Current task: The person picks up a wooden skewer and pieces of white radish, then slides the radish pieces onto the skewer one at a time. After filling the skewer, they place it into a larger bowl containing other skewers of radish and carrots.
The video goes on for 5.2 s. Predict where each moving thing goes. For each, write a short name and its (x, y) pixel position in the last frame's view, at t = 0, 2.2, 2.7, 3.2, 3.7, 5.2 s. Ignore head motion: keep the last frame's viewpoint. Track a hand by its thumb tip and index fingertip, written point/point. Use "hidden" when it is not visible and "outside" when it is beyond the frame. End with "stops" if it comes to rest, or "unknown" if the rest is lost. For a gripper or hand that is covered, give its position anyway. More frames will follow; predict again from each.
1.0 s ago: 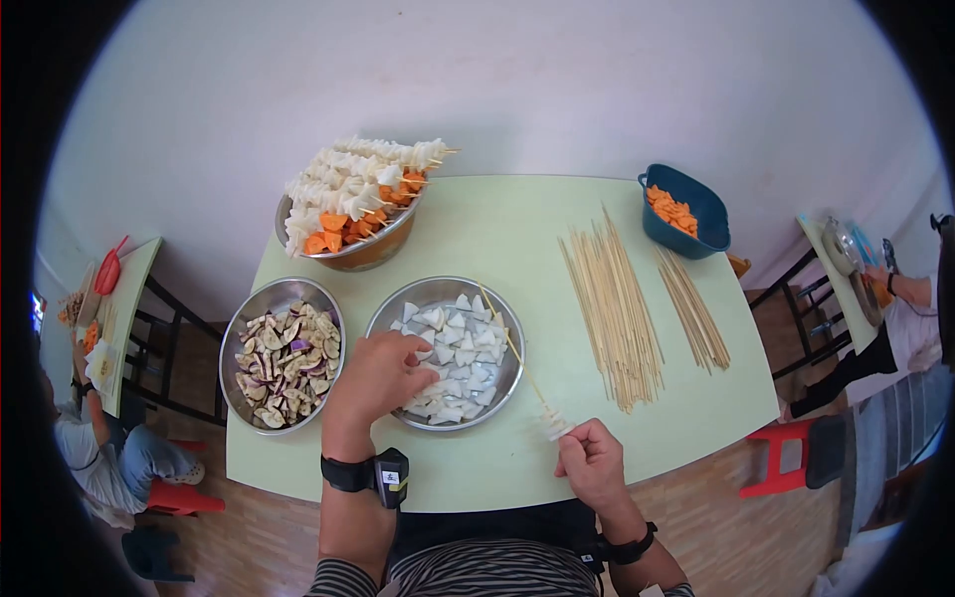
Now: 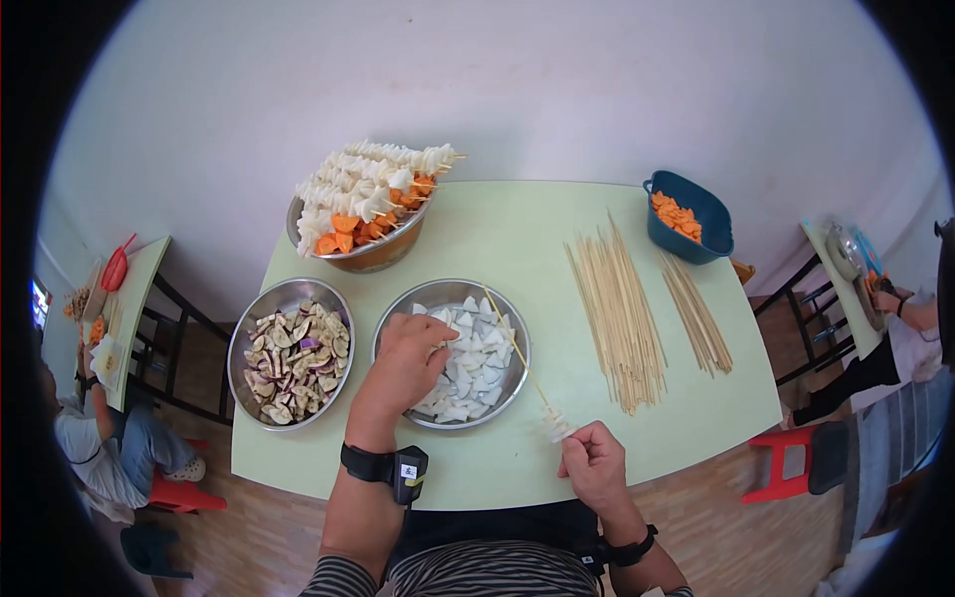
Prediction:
wooden skewer with radish pieces: hidden hidden (528, 374) (527, 375) (527, 375) (487, 397)
left hand: (443, 351)/(450, 336) (440, 369)/(437, 360) (432, 373)/(437, 356) (432, 376)/(436, 372) (432, 373)/(431, 371) (413, 322)/(410, 318)

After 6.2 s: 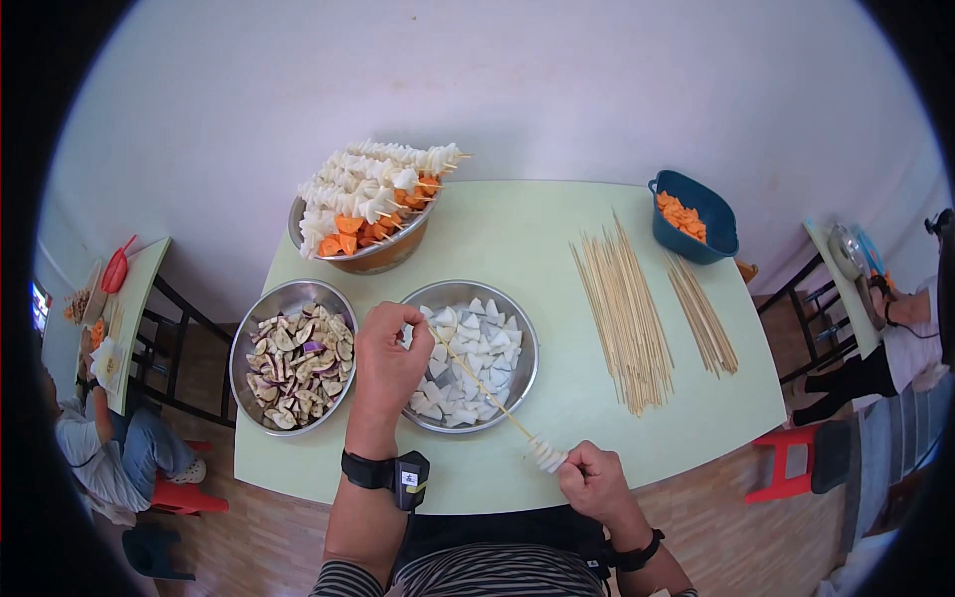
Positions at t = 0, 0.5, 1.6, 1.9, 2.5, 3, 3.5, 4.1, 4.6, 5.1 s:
wooden skewer with radish pieces: (497, 401) (495, 396) (512, 368) (514, 358) (511, 352) (505, 350) (541, 379) (523, 383) (503, 405) (501, 405)
white radish piece: (425, 315) (436, 329) (515, 379) (522, 385) (523, 388) (523, 385) (558, 411) (544, 417) (531, 445) (532, 448)
white radish piece: hidden hidden hidden hidden hidden hidden hidden (462, 349) (439, 319) (441, 320)
left hand: (421, 325)/(417, 322) (428, 332)/(426, 327) (506, 382)/(508, 377) (512, 388)/(513, 381) (511, 391)/(514, 385) (487, 376)/(489, 368) (468, 374)/(469, 359) (459, 353)/(455, 345) (436, 327)/(433, 323) (436, 330)/(432, 325)
right hand: (561, 466)/(569, 469) (563, 465)/(570, 468) (540, 433)/(545, 439) (539, 425)/(543, 432) (538, 426)/(541, 433) (544, 425)/(544, 432) (580, 444)/(579, 454) (571, 454)/(572, 462) (563, 473)/(568, 478) (562, 475)/(568, 479)

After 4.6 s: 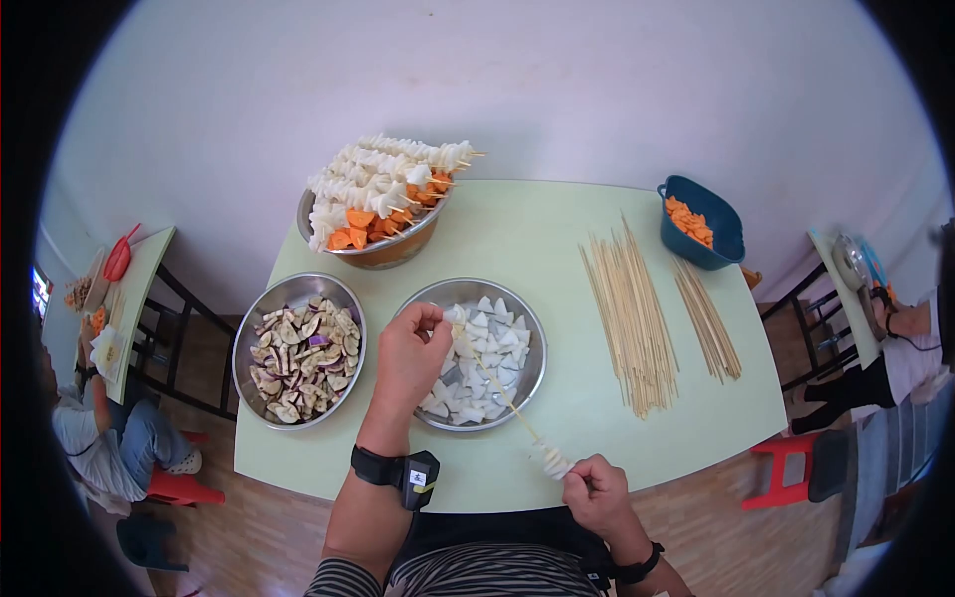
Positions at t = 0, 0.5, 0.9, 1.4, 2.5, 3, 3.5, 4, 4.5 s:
wooden skewer with radish pieces: (510, 404) (509, 404) (509, 404) (510, 400) (516, 368) (518, 346) (519, 343) (544, 364) (533, 371)
white radish piece: (537, 445) (538, 447) (539, 449) (542, 447) (533, 400) hidden hidden hidden hidden
white radish piece: (449, 316) (451, 318) (450, 317) (455, 320) (513, 360) (530, 373) (534, 374) (558, 394) (549, 397)
left hand: (446, 324)/(443, 320) (445, 327)/(442, 322) (445, 327)/(441, 320) (449, 327)/(447, 320) (504, 367)/(508, 359) (520, 380)/(522, 374) (518, 380)/(524, 370) (474, 366)/(479, 354) (467, 381)/(478, 372)
right hand: (569, 474)/(573, 479) (567, 475)/(573, 480) (568, 476)/(573, 482) (571, 474)/(574, 483) (556, 436)/(550, 447) (554, 420)/(546, 434) (560, 416)/(550, 430) (585, 433)/(578, 444) (580, 439)/(574, 450)

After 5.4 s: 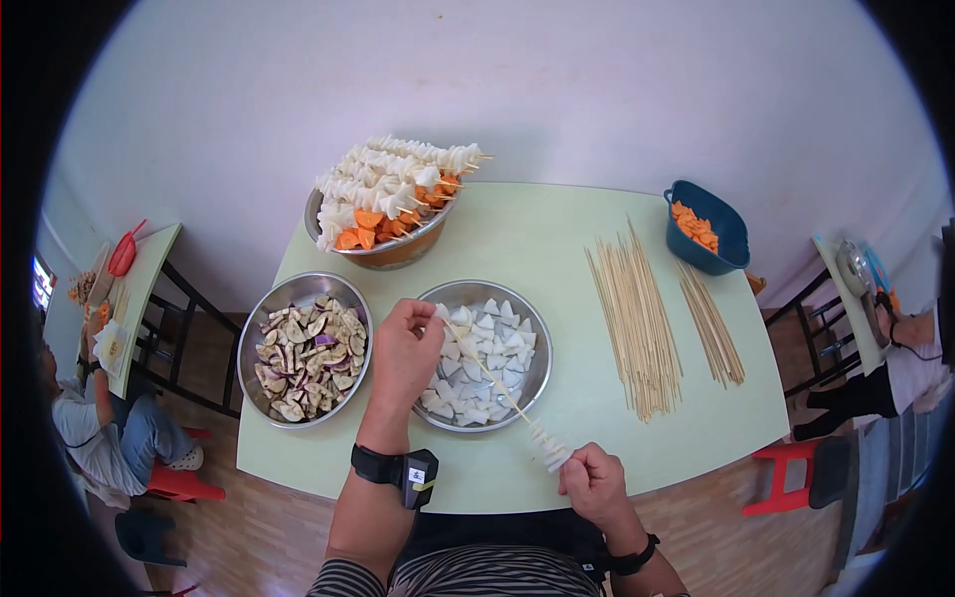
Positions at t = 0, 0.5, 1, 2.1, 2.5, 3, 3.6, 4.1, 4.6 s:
wooden skewer with radish pieces: (506, 393) (505, 394) (506, 393) (538, 380) (540, 370) (543, 369) (549, 371) (554, 373) (545, 370)
white radish piece: (534, 425) (534, 426) (533, 422) (549, 406) hidden hidden hidden hidden hidden
white radish piece: (440, 310) (441, 311) (442, 312) (538, 371) (547, 389) (554, 393) stops
left hand: (438, 321)/(434, 314) (438, 321)/(434, 316) (434, 325)/(435, 314) (526, 380)/(530, 374) (537, 393)/(542, 387) (543, 400)/(547, 392) (541, 403)/(545, 392) (520, 387)/(527, 369) (461, 352)/(465, 338)
right hand: (567, 461)/(567, 470) (565, 461)/(567, 470) (565, 457)/(570, 461) (578, 446)/(569, 459) (580, 443)/(571, 458) (588, 438)/(574, 453) unknown

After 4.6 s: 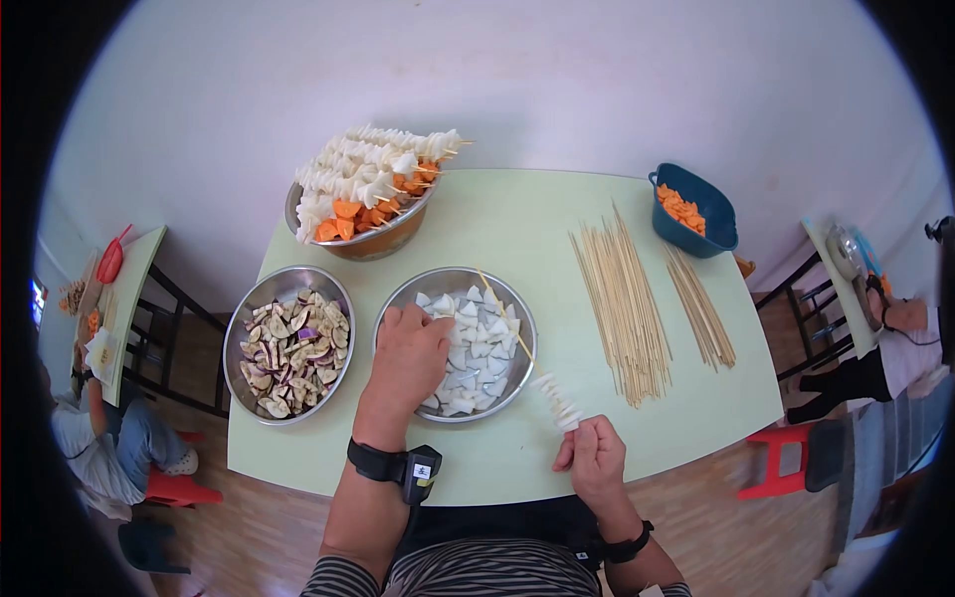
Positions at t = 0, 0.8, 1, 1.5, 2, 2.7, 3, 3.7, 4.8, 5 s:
wooden skewer with radish pieces: (530, 357) (495, 385) (495, 385) (496, 386) (498, 384) (501, 380) (505, 381) (517, 370) (521, 362) (522, 361)
white radish piece: (543, 381) (520, 414) (521, 416) (521, 415) (523, 413) (527, 410) (528, 409) (535, 398) hidden hidden
white radish piece: hidden (427, 303) (428, 304) (427, 303) (427, 303) (438, 305) (458, 318) (518, 362) (533, 383) (534, 383)
left hand: (443, 341)/(447, 327) (424, 310)/(419, 305) (423, 312)/(421, 305) (424, 312)/(421, 304) (423, 311)/(420, 304) (429, 319)/(430, 307) (447, 326)/(450, 315) (506, 372)/(508, 369) (520, 395)/(527, 382) (521, 396)/(527, 383)
right hand: (584, 424)/(572, 438) (567, 448)/(564, 463) stops

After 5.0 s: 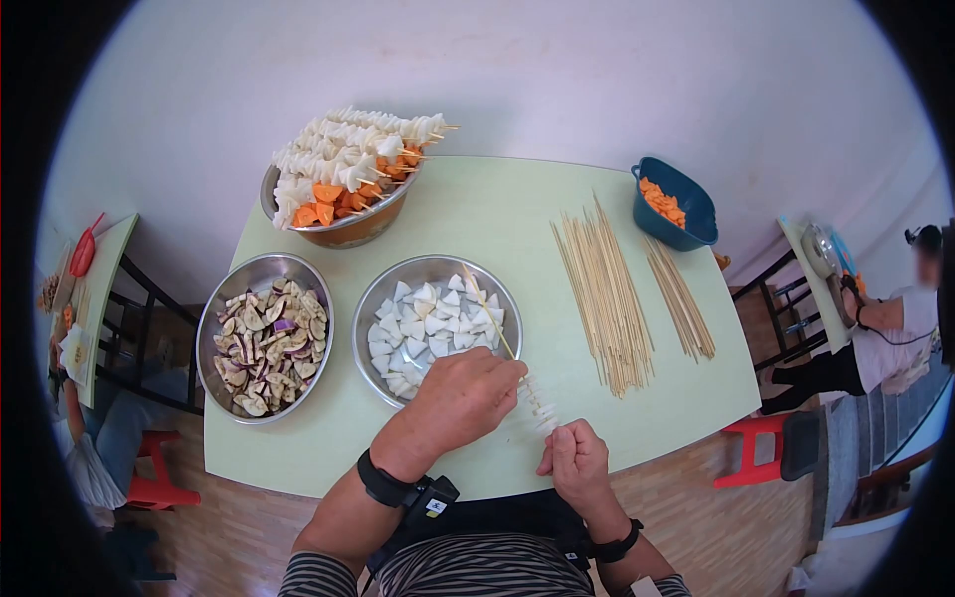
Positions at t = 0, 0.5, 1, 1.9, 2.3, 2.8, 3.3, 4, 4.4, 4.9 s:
wooden skewer with radish pieces: (509, 352) (508, 352) (511, 354) (503, 365) (502, 366) (493, 370) (483, 373) stops
white radish piece: (524, 375) (520, 372) (525, 375) (520, 382) (520, 384) (516, 391) (512, 397) stops
left hand: (511, 389)/(517, 375) (506, 382)/(517, 363) (427, 332)/(428, 317) (443, 364)/(433, 348) (442, 358)/(436, 352) (401, 301)/(398, 283) (404, 294)/(400, 291) stops

